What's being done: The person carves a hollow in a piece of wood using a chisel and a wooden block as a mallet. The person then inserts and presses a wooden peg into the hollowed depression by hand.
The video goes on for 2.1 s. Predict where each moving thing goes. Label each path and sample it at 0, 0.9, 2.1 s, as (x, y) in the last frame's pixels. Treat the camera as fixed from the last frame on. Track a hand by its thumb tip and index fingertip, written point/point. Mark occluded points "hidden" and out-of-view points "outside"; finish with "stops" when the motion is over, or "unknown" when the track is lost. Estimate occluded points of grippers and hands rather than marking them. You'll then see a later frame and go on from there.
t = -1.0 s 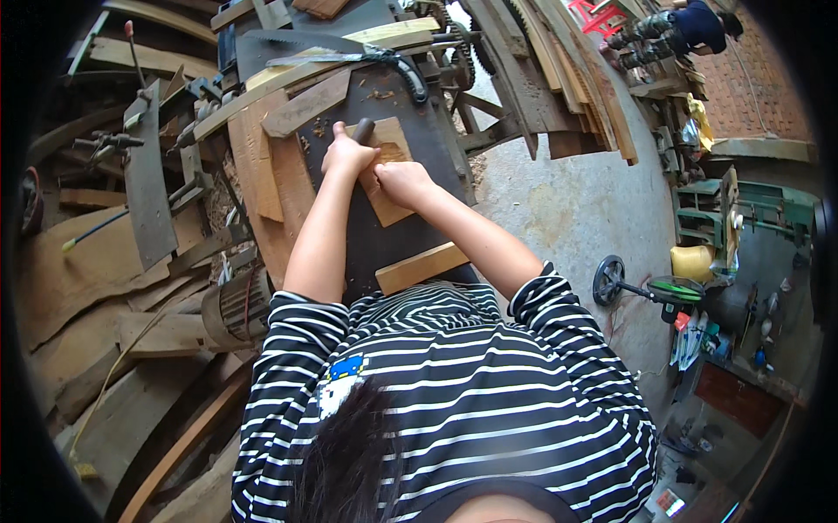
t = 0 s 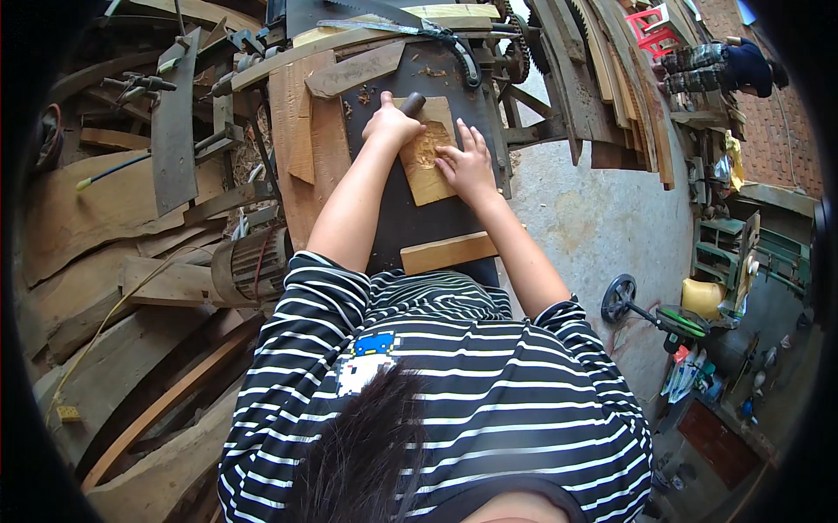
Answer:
right hand: (438, 162)/(439, 150) (441, 144)/(444, 141) (429, 153)/(436, 146)

